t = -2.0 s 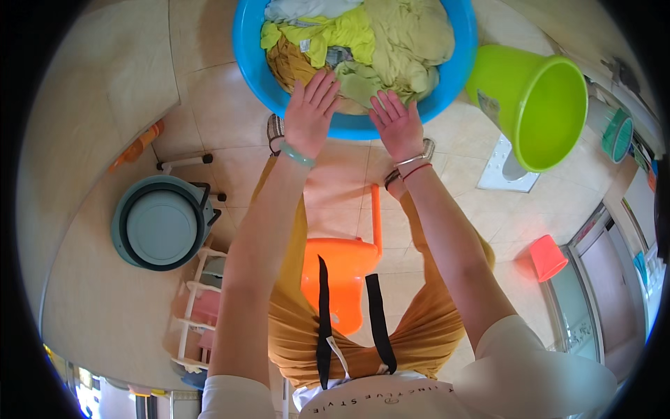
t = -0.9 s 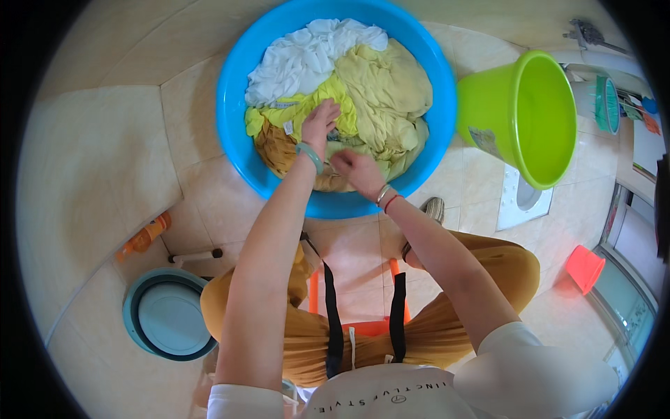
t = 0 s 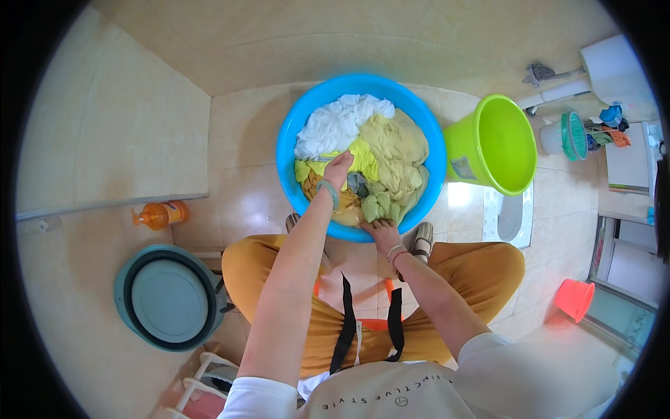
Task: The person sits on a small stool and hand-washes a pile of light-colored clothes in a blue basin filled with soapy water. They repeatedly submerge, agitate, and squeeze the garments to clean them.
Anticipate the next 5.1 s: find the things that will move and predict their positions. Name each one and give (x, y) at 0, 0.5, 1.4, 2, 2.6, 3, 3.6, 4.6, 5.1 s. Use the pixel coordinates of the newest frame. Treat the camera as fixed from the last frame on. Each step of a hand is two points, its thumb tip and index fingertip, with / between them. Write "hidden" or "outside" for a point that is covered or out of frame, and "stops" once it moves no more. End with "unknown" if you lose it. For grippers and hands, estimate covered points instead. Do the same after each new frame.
pale pink garment: hidden hidden hidden (345, 116) (345, 116) (342, 113) (370, 99) (377, 83) (363, 108)
white garment: (335, 123) (335, 123) (356, 120) (358, 155) (348, 177) (345, 183) (350, 127) stops
pale yellow garment: (396, 150) (396, 150) (401, 162) (403, 136) (398, 146) (393, 141) stops
left hand: (353, 154)/(349, 152) (359, 148)/(349, 130) (347, 143)/(350, 127) (352, 195)/(365, 182) (347, 221)/(354, 216) (342, 124)/(335, 118) (373, 90)/(381, 98) (340, 105)/(339, 104) (333, 101)/(341, 106)
right hand: (375, 233)/(363, 224) (363, 225)/(360, 208) (371, 140)/(376, 131) (391, 195)/(394, 183) (368, 224)/(368, 216) (361, 226)/(360, 218) (382, 95)/(366, 109) (431, 68)/(426, 70) (396, 104)/(391, 105)

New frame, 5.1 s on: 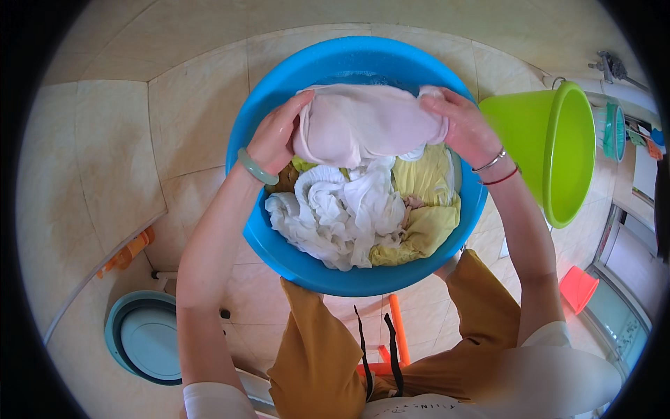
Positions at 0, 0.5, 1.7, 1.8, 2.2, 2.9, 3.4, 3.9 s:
pale pink garment: (368, 124) (374, 133) (364, 129) (359, 103) (357, 115) (348, 128) (375, 125) (358, 135)
left hand: (309, 94)/(326, 95) (309, 137)/(311, 125) (284, 149)/(296, 140) (289, 141)/(301, 130) (305, 124)/(283, 113) (338, 111)/(353, 111) (350, 133)/(371, 131) (338, 141)/(358, 137)
right hand: (430, 98)/(417, 92) (442, 103)/(429, 108) (461, 127)/(445, 114) (460, 116)/(439, 104) (402, 110)/(417, 103) (354, 158)/(367, 144) (363, 117)/(369, 115) (349, 117)/(357, 122)

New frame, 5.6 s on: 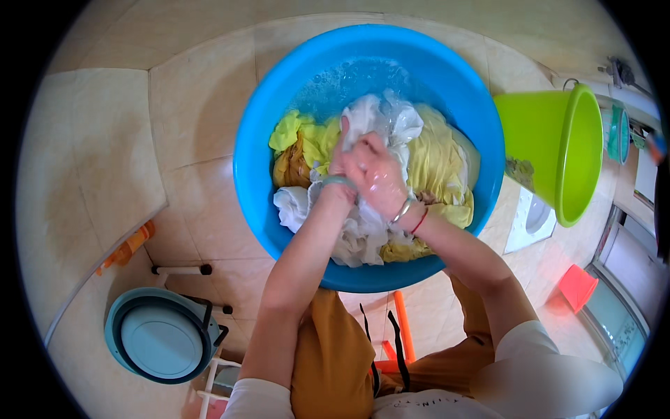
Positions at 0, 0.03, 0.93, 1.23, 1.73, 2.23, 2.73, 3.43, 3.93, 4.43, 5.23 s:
pale pink garment: (363, 122) (360, 123) (368, 138) (378, 126) (389, 112) (374, 96) (370, 117) (382, 152) (380, 132) (369, 140) (362, 140)
left hand: (340, 124)/(369, 122) (340, 127)/(367, 124) (348, 133)/(364, 130) (339, 148)/(312, 114) (327, 118)/(330, 123) (358, 95)/(344, 86) (360, 129)/(378, 122) (365, 132)/(383, 130) (367, 138)/(385, 134) (348, 140)/(374, 133) (341, 144)/(362, 135)
right hand: (347, 151)/(353, 144) (340, 161)/(345, 153) (379, 104)/(383, 103) (440, 121)/(443, 100) (448, 113)/(442, 108) (399, 90)/(417, 92) (358, 121)/(364, 126) (368, 111)/(374, 116) (364, 145)/(372, 152) (348, 167)/(355, 169) (343, 165)/(349, 168)

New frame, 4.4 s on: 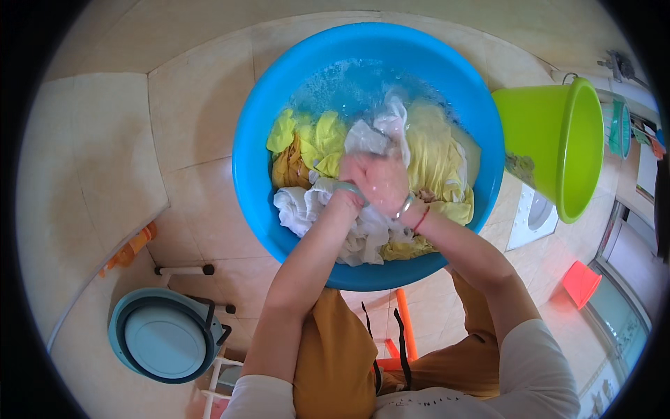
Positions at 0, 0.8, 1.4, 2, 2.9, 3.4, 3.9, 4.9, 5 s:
pale pink garment: (372, 138) (365, 138) (377, 140) (369, 142) (379, 131) (374, 148) (379, 124) (381, 151) (379, 151)
left hand: (351, 138)/(377, 132) (345, 143)/(365, 134) (352, 141)/(376, 136) (335, 124)/(370, 122) (347, 130)/(377, 124) (355, 132)/(382, 129) stops
right hand: (351, 166)/(358, 167) (346, 164)/(352, 166) (354, 166)/(362, 171) (383, 105)/(384, 101) (351, 159)/(358, 160) (379, 105)/(380, 107) (353, 118)/(359, 125) (379, 106)/(379, 106) (372, 111)/(374, 107)

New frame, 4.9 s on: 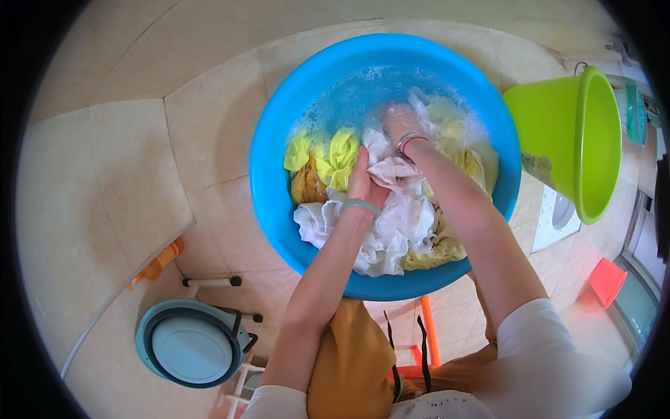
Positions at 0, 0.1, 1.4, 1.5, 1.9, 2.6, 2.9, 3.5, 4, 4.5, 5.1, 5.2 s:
pale pink garment: (388, 163) (386, 164) (375, 145) (387, 157) (387, 146) (370, 123) (367, 122) (366, 121) (363, 124) (368, 136) (378, 153) (372, 142)
left hand: (360, 147)/(385, 144) (358, 145)/(384, 140) (361, 146)/(379, 140) (370, 144)/(389, 138) (352, 145)/(381, 143) (331, 120)/(327, 108) (344, 115)/(335, 103) (338, 105)/(361, 92) (330, 111)/(338, 99) (346, 107)/(377, 108) (357, 114)/(371, 123) (342, 114)/(354, 112)
right hand: (382, 118)/(383, 118) (374, 125)/(376, 120) (358, 137)/(362, 137) (371, 120)/(371, 113) (370, 181)/(370, 176) (403, 99)/(413, 84) (386, 114)/(385, 98) (327, 161)/(345, 162) (390, 95)/(392, 89) (347, 175)/(357, 165) (368, 111)/(373, 115) (381, 99)/(382, 101)

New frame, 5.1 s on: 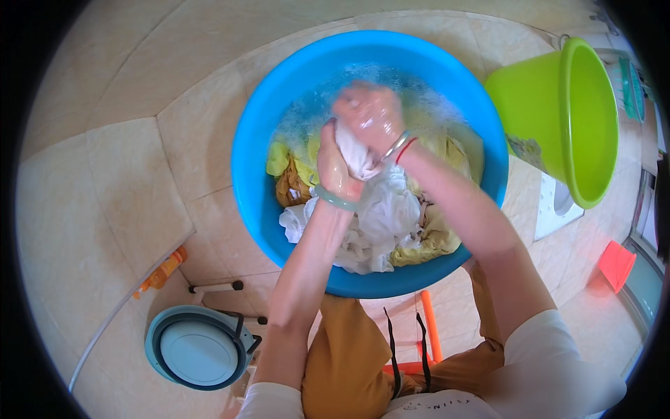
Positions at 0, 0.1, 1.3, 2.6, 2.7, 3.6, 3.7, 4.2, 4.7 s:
pale pink garment: (355, 150) (350, 139) (342, 145) (334, 131) (334, 141) (347, 140) (351, 132) (355, 131) (344, 125)
left hand: (330, 113)/(345, 120) (316, 115)/(330, 111) (339, 125)/(331, 116) (320, 121)/(337, 114) (320, 120)/(333, 114) (332, 100)/(354, 108) (331, 102)/(352, 114) (320, 111)/(337, 104) (315, 107)/(329, 100)
right hand: (340, 109)/(346, 112) (355, 95)/(357, 97) (316, 145)/(323, 147) (303, 147)/(310, 145) (318, 129)/(324, 127) (305, 215)/(319, 202) (299, 196)/(319, 185) (366, 90)/(371, 92) (348, 109)/(355, 100)

